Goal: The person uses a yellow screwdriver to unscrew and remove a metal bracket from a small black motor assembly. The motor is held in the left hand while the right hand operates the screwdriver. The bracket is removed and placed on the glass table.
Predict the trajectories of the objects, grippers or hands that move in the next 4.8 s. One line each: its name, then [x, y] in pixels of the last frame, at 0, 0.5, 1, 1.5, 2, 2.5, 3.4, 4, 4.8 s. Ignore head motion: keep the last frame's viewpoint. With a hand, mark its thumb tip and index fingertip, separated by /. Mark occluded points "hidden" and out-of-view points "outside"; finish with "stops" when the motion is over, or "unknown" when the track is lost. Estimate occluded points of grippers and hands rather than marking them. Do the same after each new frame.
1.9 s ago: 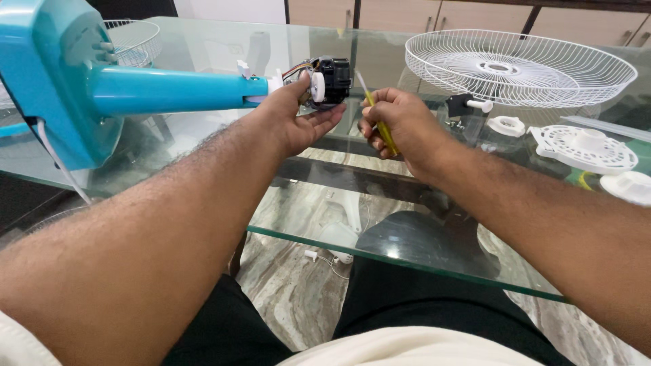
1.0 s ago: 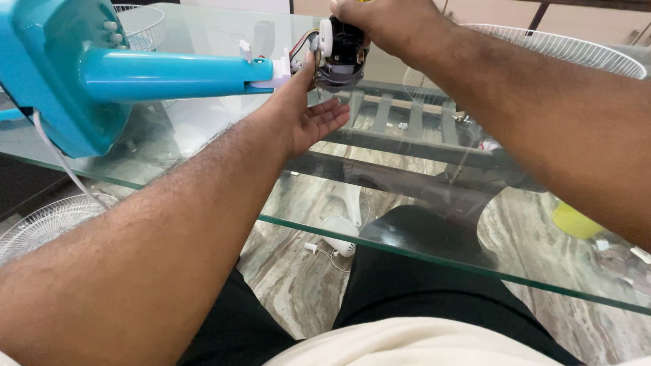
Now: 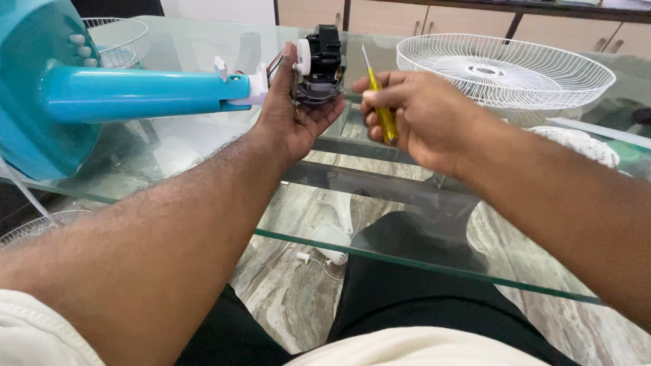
yellow screwdriver: [379, 100] [350, 98] [356, 95] [359, 76] [354, 74] [351, 65] [343, 62] [342, 57] [336, 65]
left hand: [287, 50]/[319, 71] [291, 50]/[321, 65] [289, 46]/[331, 69] [292, 48]/[327, 72] [294, 49]/[327, 71] [292, 49]/[326, 73] [295, 48]/[328, 73] [294, 47]/[326, 68] [302, 45]/[330, 71]
right hand: [372, 92]/[356, 92] [346, 75]/[323, 92] [351, 78]/[343, 102] [354, 68]/[358, 87] [348, 61]/[356, 86] [348, 52]/[358, 72] [356, 57]/[368, 56] [339, 50]/[368, 65] [347, 58]/[365, 48]

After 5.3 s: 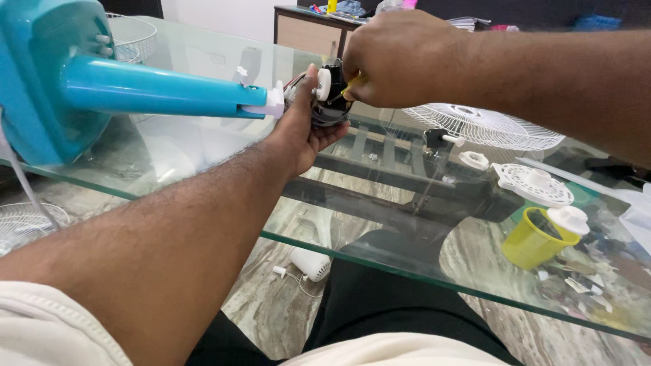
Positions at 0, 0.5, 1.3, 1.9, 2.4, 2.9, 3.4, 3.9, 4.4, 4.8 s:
yellow screwdriver: [352, 86] [356, 84] [347, 86] [342, 88] [357, 79] [346, 85] [342, 93] [340, 93] [361, 95] [363, 94]
right hand: [355, 95]/[359, 81] [341, 66]/[380, 101] [342, 79]/[379, 101] [350, 90]/[377, 84] [365, 91]/[372, 69] [359, 82]/[378, 78] [348, 90]/[360, 104] [351, 93]/[360, 92] [356, 89]/[374, 115] [357, 86]/[368, 105]

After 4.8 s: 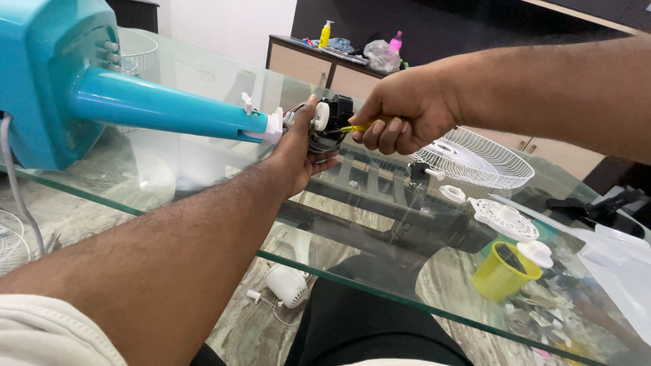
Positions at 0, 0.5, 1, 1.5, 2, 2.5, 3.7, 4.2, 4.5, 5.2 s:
yellow screwdriver: [358, 127] [348, 122] [342, 125] [332, 129] hidden hidden hidden [335, 122] [356, 135] [369, 170]
black fan motor assembly: [331, 123] [326, 122] [329, 126] [324, 126] [321, 128] [317, 128] [322, 121] [320, 122] [330, 122] [328, 123]
left hand: [312, 99]/[331, 124] [309, 99]/[328, 124] [315, 102]/[329, 127] [312, 102]/[330, 126] [311, 101]/[326, 128] [309, 101]/[323, 123] [306, 98]/[320, 116] [306, 97]/[321, 116] [312, 98]/[324, 115] [309, 100]/[327, 123]
right hand: [353, 119]/[362, 137] [341, 111]/[355, 134] [340, 121]/[359, 141] [334, 128]/[355, 135] [356, 125]/[363, 128] [364, 123]/[370, 109] [337, 128]/[359, 144] [339, 126]/[356, 125] [361, 133]/[370, 160] [364, 155]/[349, 175]

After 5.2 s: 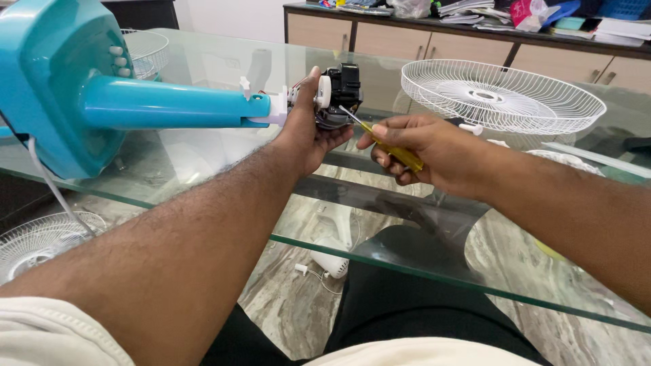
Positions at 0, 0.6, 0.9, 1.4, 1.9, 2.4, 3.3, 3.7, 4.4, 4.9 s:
yellow screwdriver: [384, 141] [372, 148] [378, 152] [375, 146] [367, 133] [356, 123] [339, 109] [342, 106] [380, 139] [405, 148]
blue fan stand: [87, 101] [87, 101] [87, 101] [87, 101] [87, 101] [87, 101] [81, 113] [77, 97] [83, 98] [86, 105]
left hand: [313, 72]/[337, 94] [313, 76]/[341, 98] [313, 76]/[339, 98] [316, 74]/[340, 97] [318, 76]/[338, 100] [318, 75]/[341, 95] [310, 79]/[323, 93] [316, 78]/[325, 91] [316, 79]/[330, 89] [312, 78]/[324, 91]
right hand: [376, 125]/[363, 150] [360, 132]/[347, 151] [365, 133]/[351, 151] [360, 125]/[350, 146] [362, 115]/[352, 128] [353, 116]/[347, 104] [353, 99]/[340, 118] [349, 99]/[356, 124] [358, 125]/[359, 150] [405, 158]/[411, 152]

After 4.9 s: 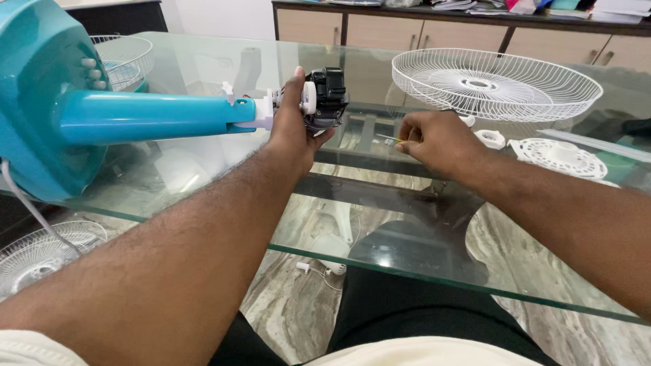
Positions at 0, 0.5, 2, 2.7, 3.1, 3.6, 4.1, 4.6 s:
yellow screwdriver: [397, 140] [438, 152] [438, 152] [438, 152] [438, 152] [426, 150] [394, 161] [300, 148]
black fan motor assembly: [323, 97] [321, 101] [315, 109] [315, 113] [314, 115] stops
thin metal bracket: hidden hidden [309, 146] [308, 162] [310, 168] [313, 171] [312, 168] [313, 173]
left hand: [297, 73]/[312, 86] [291, 71]/[309, 84] [303, 135]/[308, 136] [310, 141]/[307, 141] [309, 150]/[305, 145] [309, 148]/[307, 145] [310, 146]/[305, 140] [293, 120]/[295, 130]
right hand: [399, 150]/[405, 143] [380, 131]/[389, 124] [329, 112]/[341, 109] [325, 127]/[336, 119] [328, 148]/[339, 134] [402, 147]/[412, 134] [382, 143]/[384, 149] [329, 123]/[322, 125]

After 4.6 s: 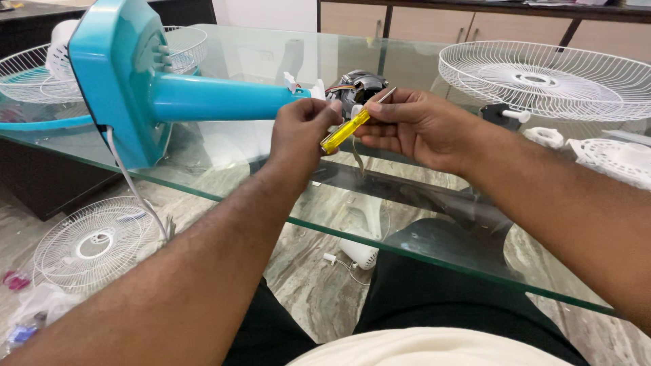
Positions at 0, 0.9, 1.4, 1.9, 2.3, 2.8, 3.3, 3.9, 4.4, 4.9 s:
yellow screwdriver: [353, 124] [311, 128] [307, 131] [306, 129] [306, 131] [318, 131] [320, 131] [318, 131] stops
left hand: [340, 101]/[341, 112] [316, 137]/[318, 122] [310, 138]/[313, 124] [312, 135]/[311, 123] [320, 133]/[317, 122] [318, 128]/[306, 147] [319, 133]/[302, 146] [319, 139]/[303, 140] [315, 122]/[307, 140] [327, 137]/[313, 134]
right hand: [376, 104]/[369, 107] [348, 153]/[363, 159] [351, 152]/[360, 158] [351, 152]/[359, 158] [351, 153]/[357, 155] [353, 155]/[360, 158] [354, 156]/[361, 156] [352, 152]/[357, 154] [352, 151]/[358, 151] [365, 133]/[365, 139]

